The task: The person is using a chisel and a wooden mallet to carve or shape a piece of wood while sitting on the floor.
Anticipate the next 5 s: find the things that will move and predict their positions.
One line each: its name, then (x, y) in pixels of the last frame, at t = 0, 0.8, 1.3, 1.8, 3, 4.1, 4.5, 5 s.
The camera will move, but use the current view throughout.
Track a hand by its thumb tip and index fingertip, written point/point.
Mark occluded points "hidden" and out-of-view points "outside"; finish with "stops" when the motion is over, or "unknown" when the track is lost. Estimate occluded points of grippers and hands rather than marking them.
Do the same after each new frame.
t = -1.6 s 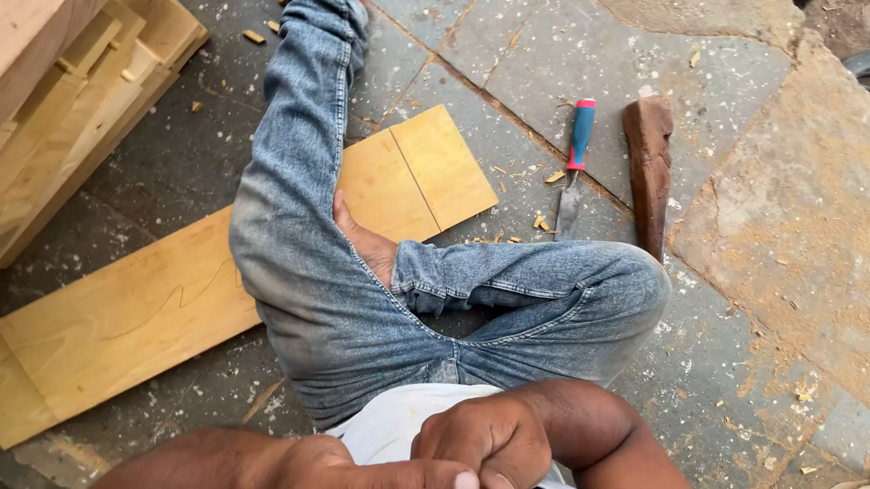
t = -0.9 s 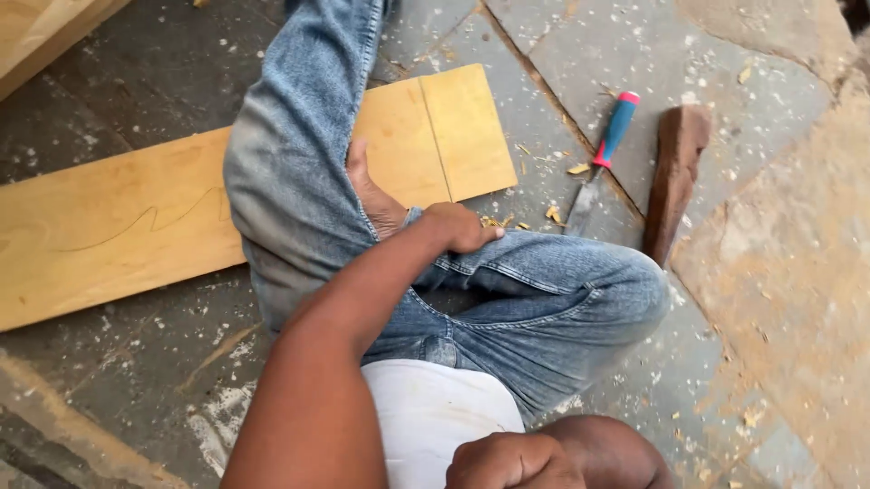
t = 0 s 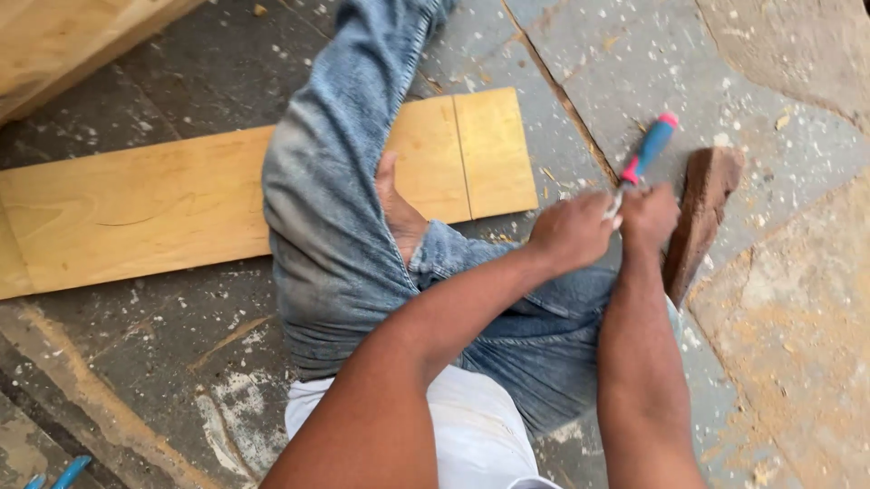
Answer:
chisel with blue and pink handle: (625, 185) (639, 182) (646, 182) (579, 204) (564, 213) (562, 214) (563, 212) (563, 221)
dark wooden mallet: (700, 220) (700, 220) (700, 220) (696, 216) outside (698, 242) (778, 242) (687, 255)
left hand: (614, 219)/(604, 210) (635, 190)/(626, 185) (714, 187)/(714, 147) (638, 210)/(646, 189) (630, 221)/(618, 200) (618, 211)/(615, 204) (623, 216)/(616, 200) (619, 214)/(618, 211)
right hand: (628, 188)/(643, 194) (618, 181)/(626, 190) (632, 226)/(635, 210) (668, 305)/(678, 310) outside (672, 298)/(675, 299) (737, 297)/(733, 283) (669, 306)/(661, 311)

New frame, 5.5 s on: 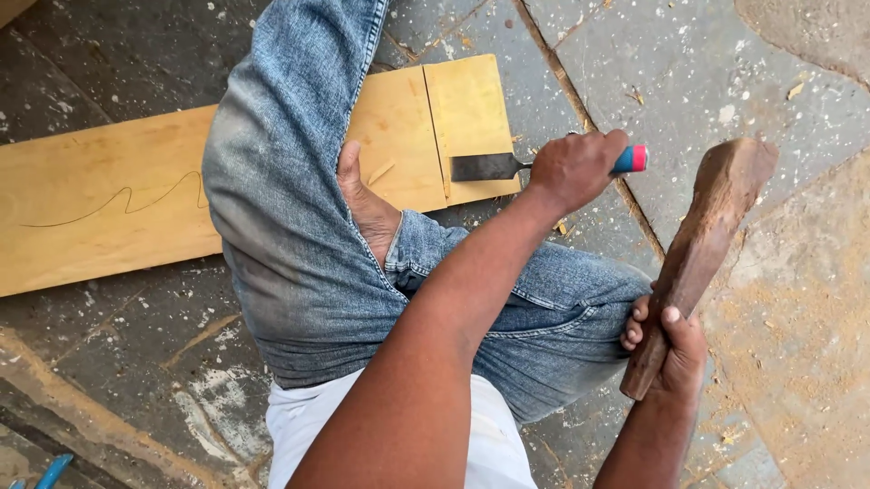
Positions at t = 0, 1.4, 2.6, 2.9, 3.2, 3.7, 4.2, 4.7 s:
chisel with blue and pink handle: (546, 164) (539, 162) (544, 137) (538, 140) (553, 134) (545, 127) (546, 121) (542, 112)
dark wooden mallet: (699, 258) (734, 205) (811, 301) (747, 164) (824, 228) (820, 218) (774, 194) (836, 236)
left hand: (619, 161)/(611, 150) (595, 160)/(596, 154) (618, 137)/(610, 115) (594, 124)/(600, 121) (619, 116)/(627, 112) (605, 116)/(614, 104) (612, 106)/(617, 101) (609, 105)/(610, 89)
right hand: (671, 312)/(658, 286) (676, 261)/(696, 240) (846, 267)/(835, 269) (697, 240)/(741, 190) (790, 262)/(842, 230) (758, 277)/(830, 238) (724, 256)/(785, 215) (814, 241)/(833, 213)

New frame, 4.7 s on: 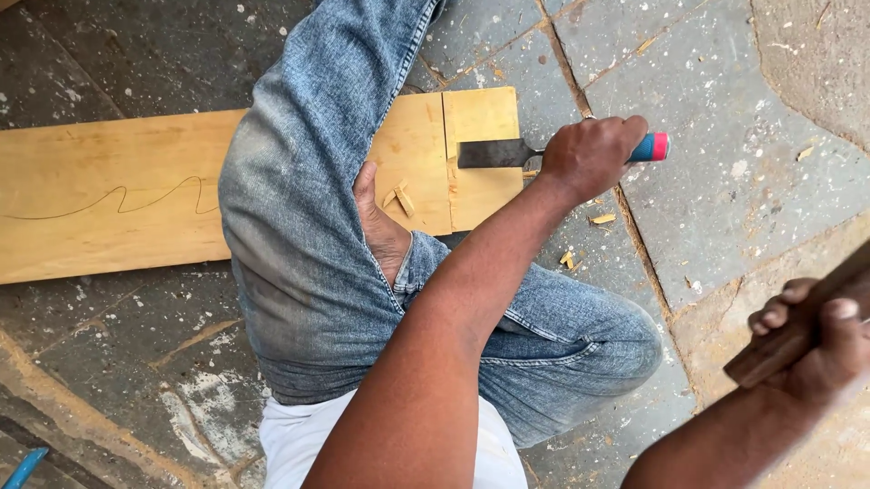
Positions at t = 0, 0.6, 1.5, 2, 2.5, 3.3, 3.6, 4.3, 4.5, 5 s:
chisel with blue and pink handle: (560, 151) (552, 152) (562, 129) (558, 132) (564, 114) (571, 110) (564, 110) (565, 108) (558, 115) (572, 94)
dark wooden mallet: (836, 299) (675, 187) (820, 295) (785, 176) (804, 190) (821, 169) (795, 156) (790, 166) (695, 169) (839, 211)
left hand: (626, 151)/(628, 137) (615, 144)/(623, 142) (639, 122)/(634, 105) (620, 123)/(623, 116) (633, 94)/(637, 94) (626, 104)/(643, 87) (640, 104)/(639, 86) (641, 101)/(636, 89) (623, 102)/(630, 100) (650, 83)/(648, 64)
right hand: (816, 302)/(833, 276) (710, 242)/(739, 222) (851, 251)/(828, 257) (687, 236)/(684, 234) (753, 262)/(823, 213) (756, 210)/(825, 160) (720, 224)/(775, 173) (702, 232)/(712, 218) (654, 252)/(712, 189) (769, 276)/(865, 221)

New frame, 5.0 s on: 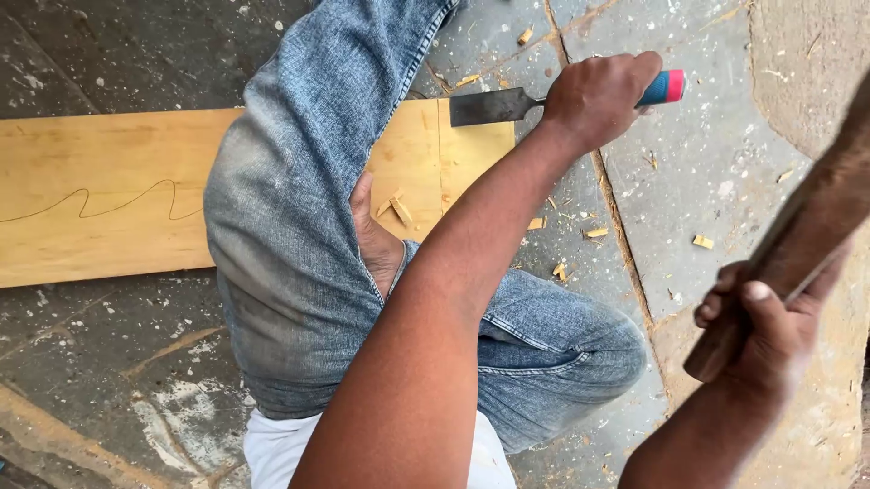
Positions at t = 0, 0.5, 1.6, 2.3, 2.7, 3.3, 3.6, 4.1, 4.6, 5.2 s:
chisel with blue and pink handle: (563, 99) (570, 93) (545, 91) (597, 206) (634, 254) (551, 185) (551, 170) (552, 165) (547, 169) (565, 201)
dark wooden mallet: (813, 224) (804, 172) (678, 145) (680, 172) (664, 158) (673, 155) (677, 164) (762, 207) (676, 200) (719, 234)
left hand: (638, 93)/(638, 74) (644, 87)/(653, 61) (627, 78)/(621, 67) (685, 214)/(680, 208) (682, 310)/(692, 317) (627, 186)/(624, 180) (619, 170)/(625, 154) (616, 160)/(627, 147) (612, 167)/(619, 151) (634, 195)/(638, 193)
right hand: (750, 284)/(834, 233) (733, 209)/(730, 216) (644, 228)/(713, 151) (653, 227)/(674, 191) (636, 229)/(616, 222) (630, 202)/(676, 196) (639, 197)/(667, 203) (757, 238)/(764, 225) (651, 260)/(698, 195) (684, 289)/(733, 238)

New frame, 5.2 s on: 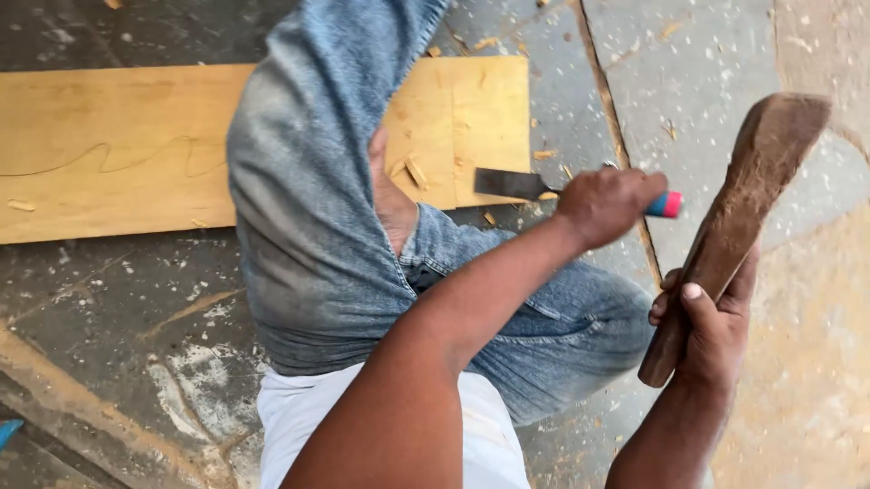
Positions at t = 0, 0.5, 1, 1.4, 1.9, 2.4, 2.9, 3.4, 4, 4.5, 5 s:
chisel with blue and pink handle: (575, 193) (568, 187) (568, 187) (564, 186) (556, 185) (559, 194) (559, 198) (566, 206) (625, 284) (651, 302) (608, 243)
dark wooden mallet: (730, 234) (808, 274) (775, 226) (740, 225) (673, 252) (721, 268) (675, 251) (690, 184) (712, 186) stops
left hand: (645, 190)/(650, 189) (632, 187)/(640, 180) (629, 190)/(640, 181) (625, 183)/(636, 177) (623, 178)/(626, 178) (626, 188)/(629, 188) (624, 198)/(629, 190) (645, 209)/(649, 203) (603, 384)/(653, 326) (551, 255)/(501, 226) (462, 129)/(400, 89)
right hand: (690, 287)/(743, 239) (758, 320)/(829, 281) (726, 288)/(778, 238) (689, 277)/(740, 222) (647, 305)/(693, 247) (680, 320)/(736, 272) (644, 303)/(702, 246) (660, 217)/(711, 178) (642, 247)/(615, 215) (645, 306)/(648, 264) (587, 230)/(597, 224)

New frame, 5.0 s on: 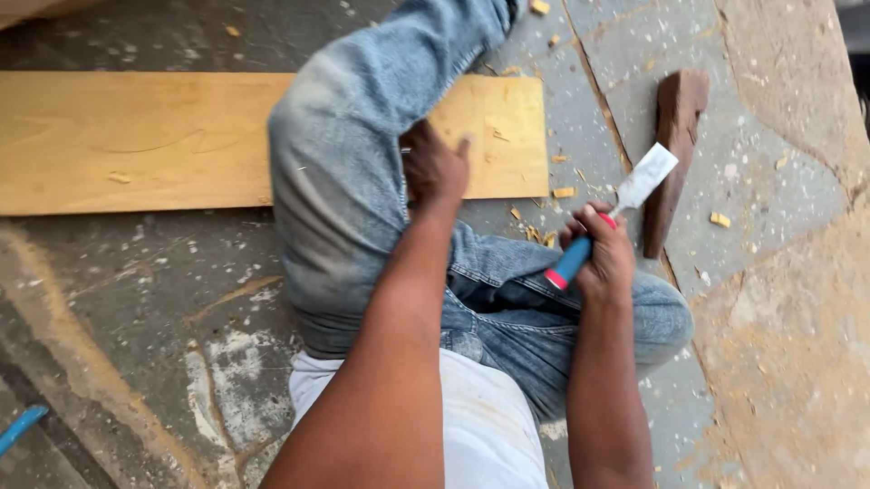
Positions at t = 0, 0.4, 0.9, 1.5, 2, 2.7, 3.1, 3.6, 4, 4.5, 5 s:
chisel with blue and pink handle: (610, 217) (589, 194) (620, 168) (566, 221) (554, 274) (535, 293) (535, 292) (535, 295) (535, 284) (533, 287) (543, 289)
long light wooden plank: (256, 140) (258, 144) (225, 138) (233, 142) (235, 149) (244, 143) (244, 144) (239, 145) (244, 140) (242, 146) (251, 141)
left hand: (470, 139)/(415, 111) (537, 175)/(516, 121) (457, 152)/(470, 109) (470, 175)/(495, 126) (484, 112)/(467, 69) (488, 109)/(468, 64) (487, 115)/(470, 70) (484, 114)/(468, 68) (491, 114)/(475, 66) (488, 119)/(470, 72) (502, 87)/(485, 45)
right hand: (589, 206)/(598, 203) (560, 190)/(574, 183) (589, 169)/(603, 159) (551, 266)/(581, 213) (562, 331)/(569, 292) (539, 337)/(548, 305) (538, 335)/(545, 305) (538, 331)/(545, 304) (537, 333)/(544, 306) (536, 327)/(545, 299) (542, 317)/(551, 288)

